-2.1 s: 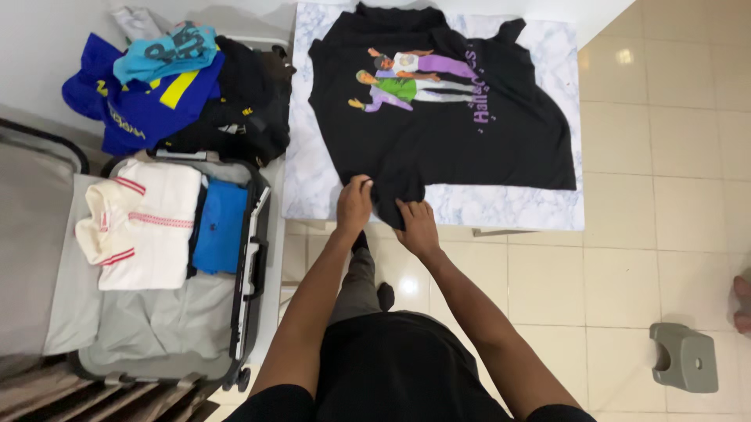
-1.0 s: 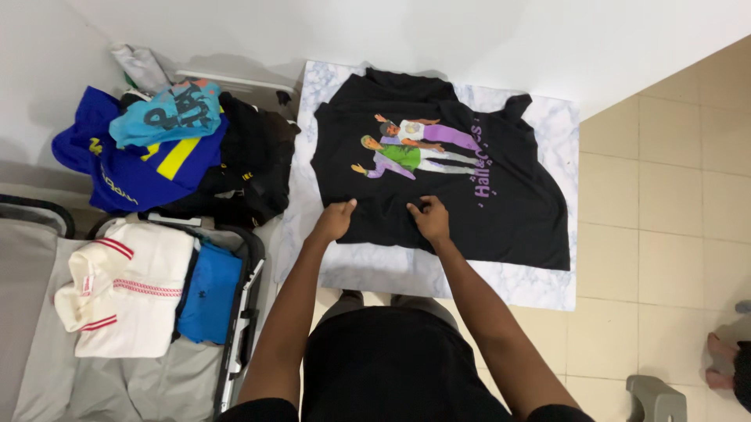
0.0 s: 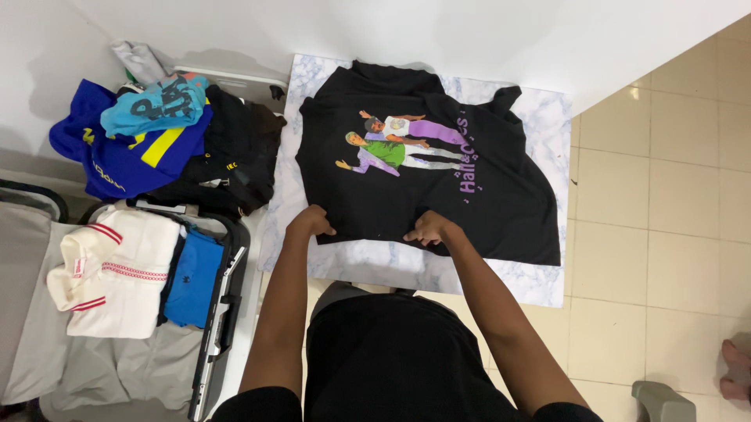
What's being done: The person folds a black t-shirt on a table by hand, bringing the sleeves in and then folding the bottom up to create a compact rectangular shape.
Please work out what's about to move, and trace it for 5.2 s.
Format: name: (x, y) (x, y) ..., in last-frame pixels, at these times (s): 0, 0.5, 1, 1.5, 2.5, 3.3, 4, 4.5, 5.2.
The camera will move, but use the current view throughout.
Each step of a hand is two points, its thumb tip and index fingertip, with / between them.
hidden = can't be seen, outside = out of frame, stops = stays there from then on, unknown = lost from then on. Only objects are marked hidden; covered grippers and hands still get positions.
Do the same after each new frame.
black graphic t-shirt: (420, 162) (423, 164) (416, 158) (420, 155) (419, 134) (415, 126) (416, 126) (420, 138) (417, 157)
left hand: (332, 234)/(321, 213) (341, 235)/(325, 207) (330, 232)/(339, 225) (334, 191)/(336, 182) (337, 144)/(332, 144) (330, 144)/(326, 146) (328, 153)/(313, 145) (346, 186)/(333, 162) (426, 204)/(428, 185)
right hand: (406, 239)/(418, 239) (394, 224)/(416, 220) (384, 240)/(375, 229) (409, 223)/(406, 213) (417, 160)/(422, 159) (410, 143)/(415, 139) (384, 165)/(391, 139) (366, 207)/(382, 169) (440, 204)/(458, 184)

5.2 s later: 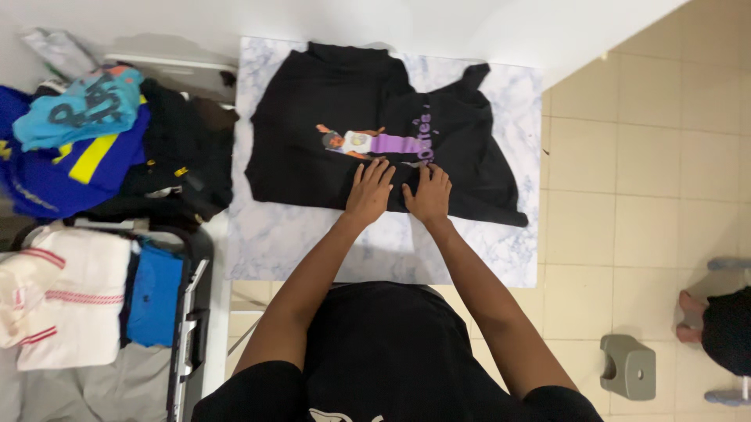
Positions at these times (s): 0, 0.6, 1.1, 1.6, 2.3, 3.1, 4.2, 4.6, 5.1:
left hand: (391, 187)/(392, 168) (414, 215)/(414, 200) (427, 222)/(434, 204) (458, 214)/(449, 198) (461, 167)/(459, 148) (474, 140)/(469, 110) (463, 104)/(458, 92) (469, 66)/(471, 40) (463, 107)/(461, 85)
right hand: (405, 186)/(422, 163) (457, 230)/(459, 212) (472, 245)/(473, 225) (489, 186)/(502, 185) (491, 152)/(496, 150) (469, 133)/(458, 139) (486, 112)/(478, 112) (502, 127)/(510, 117) (457, 134)/(475, 114)

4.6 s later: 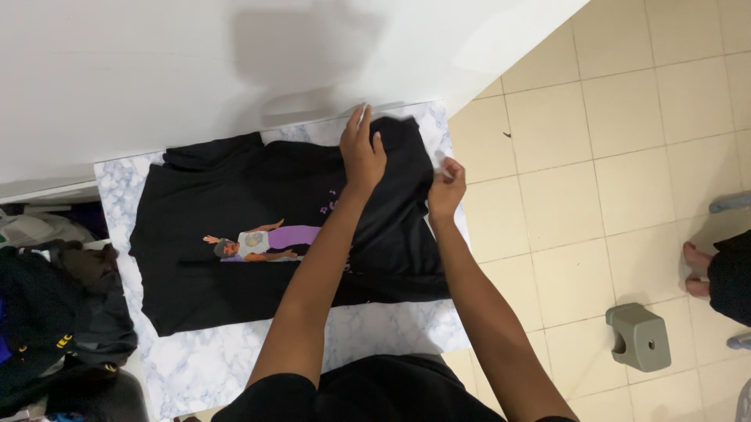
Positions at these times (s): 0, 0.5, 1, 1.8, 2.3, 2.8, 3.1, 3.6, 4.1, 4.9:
black graphic t-shirt: (287, 229) (286, 221) (293, 223) (289, 241) (292, 261) (295, 261) (296, 261) (297, 263) (298, 262) (301, 255)
left hand: (376, 134)/(369, 109) (390, 163)/(382, 140) (313, 196)/(301, 182) (244, 302)/(199, 299) (252, 313)/(210, 310) (391, 325)/(384, 305) (399, 330)/(392, 310) (403, 333)/(395, 316) (401, 326)/(389, 311) (363, 282)/(359, 281)
right hand: (438, 174)/(445, 161) (387, 198)/(404, 170) (358, 221)/(372, 194) (309, 330)/(301, 298) (335, 331)/(344, 299) (392, 320)/(408, 291) (405, 324)/(420, 297) (418, 328)/(432, 310) (459, 322)/(463, 304) (448, 274)/(456, 268)

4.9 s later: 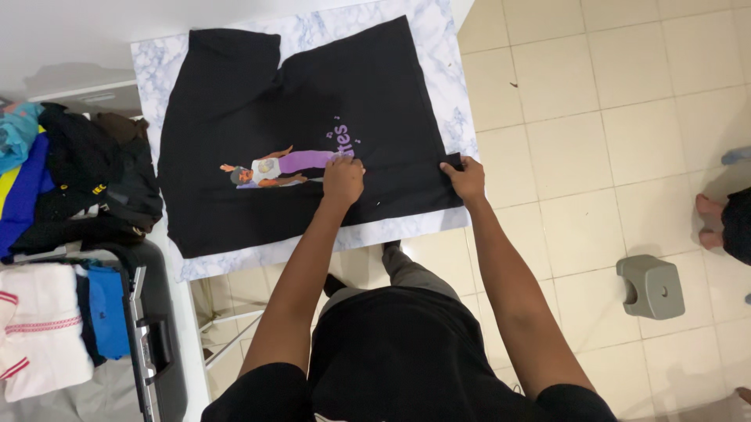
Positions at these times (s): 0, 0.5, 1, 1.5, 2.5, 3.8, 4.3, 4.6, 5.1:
black graphic t-shirt: (305, 141) (306, 143) (303, 141) (306, 140) (298, 141) (286, 141) (286, 142) (286, 141) (301, 138)
left hand: (362, 169)/(359, 170) (364, 169)/(354, 169) (339, 172)/(335, 179) (308, 189)/(307, 183) (273, 193)/(271, 186) (186, 202)/(185, 200) (227, 202)/(199, 191) (265, 215)/(238, 198) (306, 219)/(284, 200)
right hand: (443, 166)/(451, 163) (445, 156)/(449, 156) (384, 175)/(388, 153) (358, 174)/(356, 162) (325, 200)/(325, 172) (287, 232)/(286, 199) (282, 231)/(284, 198) (286, 235)/(286, 197) (318, 218)/(324, 184)

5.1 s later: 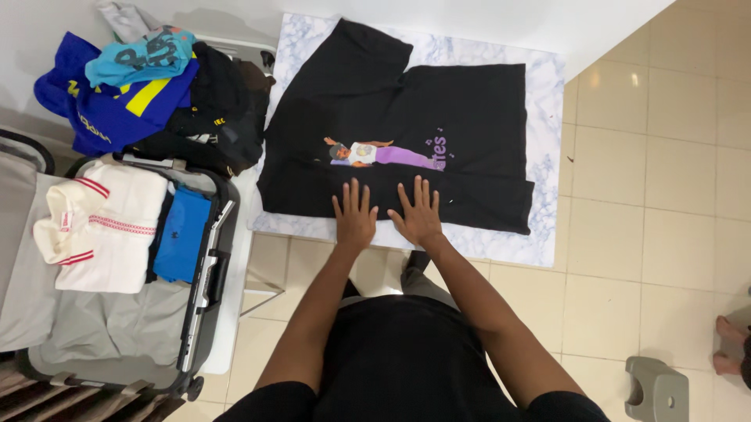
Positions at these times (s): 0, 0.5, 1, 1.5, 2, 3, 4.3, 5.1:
black graphic t-shirt: (397, 136) (401, 139) (405, 134) (406, 127) (406, 131) (411, 129) (404, 122) (398, 110)
left hand: (377, 211)/(362, 187) (404, 195)/(391, 177) (432, 196)/(411, 165) (432, 195)/(408, 161) (417, 191)/(399, 164) (328, 156)/(310, 153) (343, 110)/(331, 93) (369, 64)/(358, 45)
right hand: (390, 212)/(402, 184) (416, 199)/(432, 175) (438, 188)/(452, 161) (439, 183)/(451, 155) (432, 179)/(446, 155) (388, 167)/(394, 161) (352, 110)/(361, 87) (351, 92)/(369, 69)

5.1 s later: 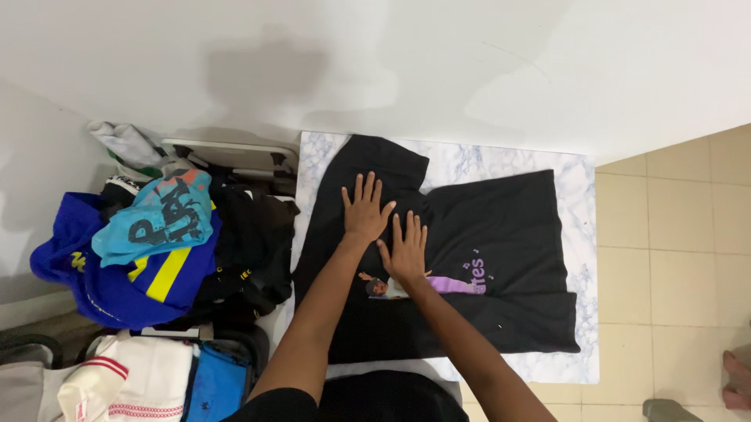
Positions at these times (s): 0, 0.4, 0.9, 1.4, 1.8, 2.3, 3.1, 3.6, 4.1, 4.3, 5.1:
left hand: (394, 205)/(379, 181) (387, 199)/(375, 179) (399, 184)/(391, 165) (392, 199)/(386, 176) (396, 195)/(390, 173) (393, 208)/(389, 185) (359, 252)/(354, 232) (305, 301)/(301, 292) (315, 317)/(306, 301) (321, 318)/(311, 303) (323, 311)/(317, 312)
right hand: (379, 241)/(397, 215) (389, 214)/(399, 193) (392, 211)/(406, 189) (402, 201)/(422, 178) (402, 197)/(429, 174) (406, 211)/(424, 188) (394, 244)/(412, 221) (323, 315)/(323, 294) (317, 308)/(316, 301) (327, 311)/(329, 292) (332, 307)/(339, 302)

